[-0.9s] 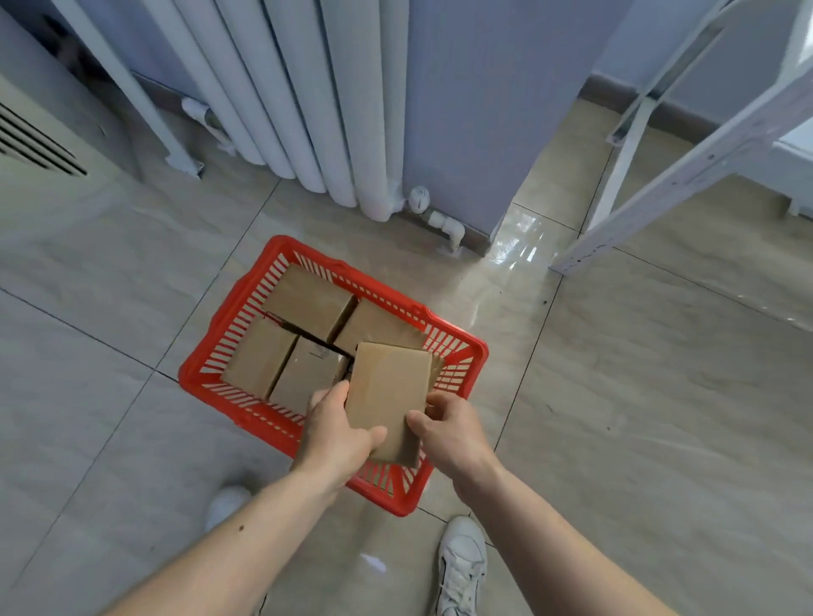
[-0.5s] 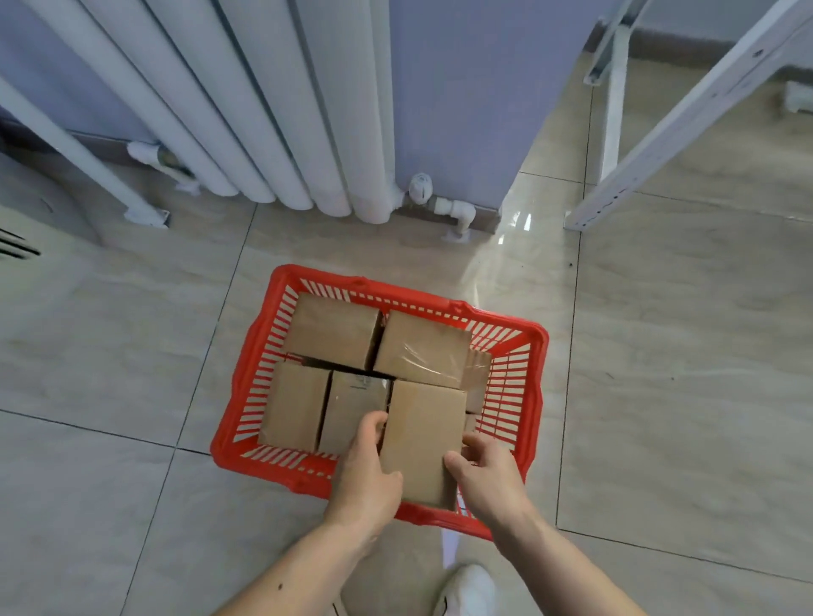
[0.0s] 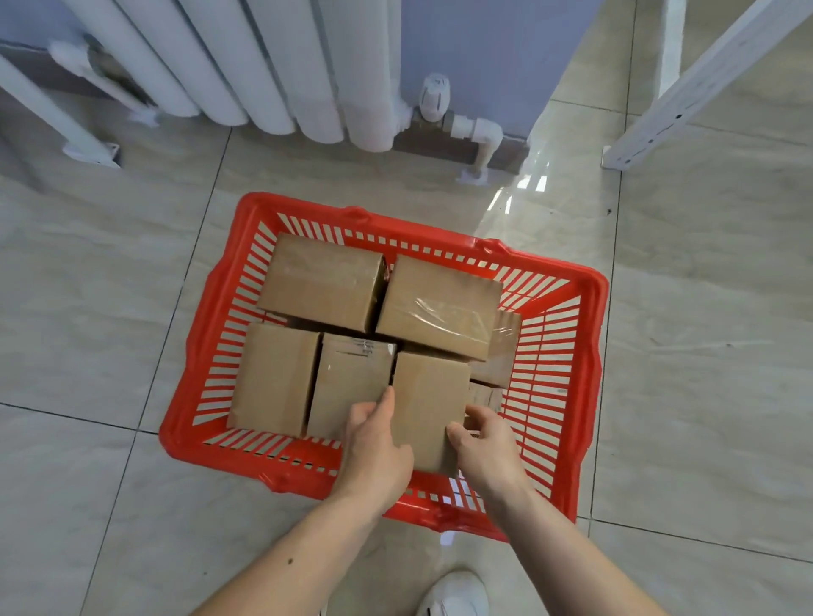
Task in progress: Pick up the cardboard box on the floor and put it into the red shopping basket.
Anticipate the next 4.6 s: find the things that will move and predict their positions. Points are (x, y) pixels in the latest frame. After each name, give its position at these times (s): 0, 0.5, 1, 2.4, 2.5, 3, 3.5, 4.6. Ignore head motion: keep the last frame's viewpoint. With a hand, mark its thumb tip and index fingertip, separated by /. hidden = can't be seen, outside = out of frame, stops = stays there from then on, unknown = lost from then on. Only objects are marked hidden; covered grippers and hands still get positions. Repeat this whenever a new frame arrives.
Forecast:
left hand: (402, 443)/(385, 380) (388, 415)/(376, 350) (381, 419)/(380, 356) outside outside outside outside outside
right hand: (452, 419)/(454, 401) (453, 414)/(453, 392) (458, 415)/(470, 393) unknown

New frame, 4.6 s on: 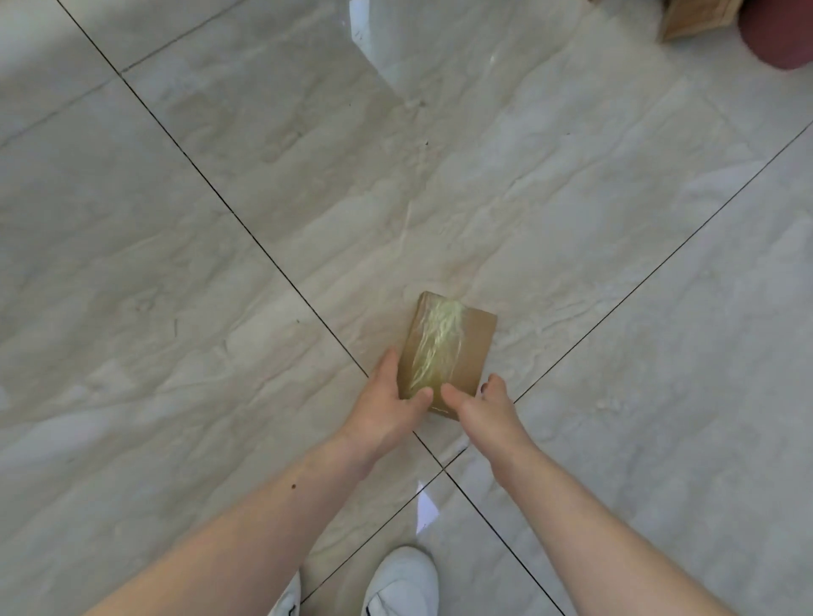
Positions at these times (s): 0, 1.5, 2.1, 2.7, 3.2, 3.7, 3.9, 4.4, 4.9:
cardboard box with yellowish tape: (447, 352) outside hidden hidden hidden outside outside outside outside

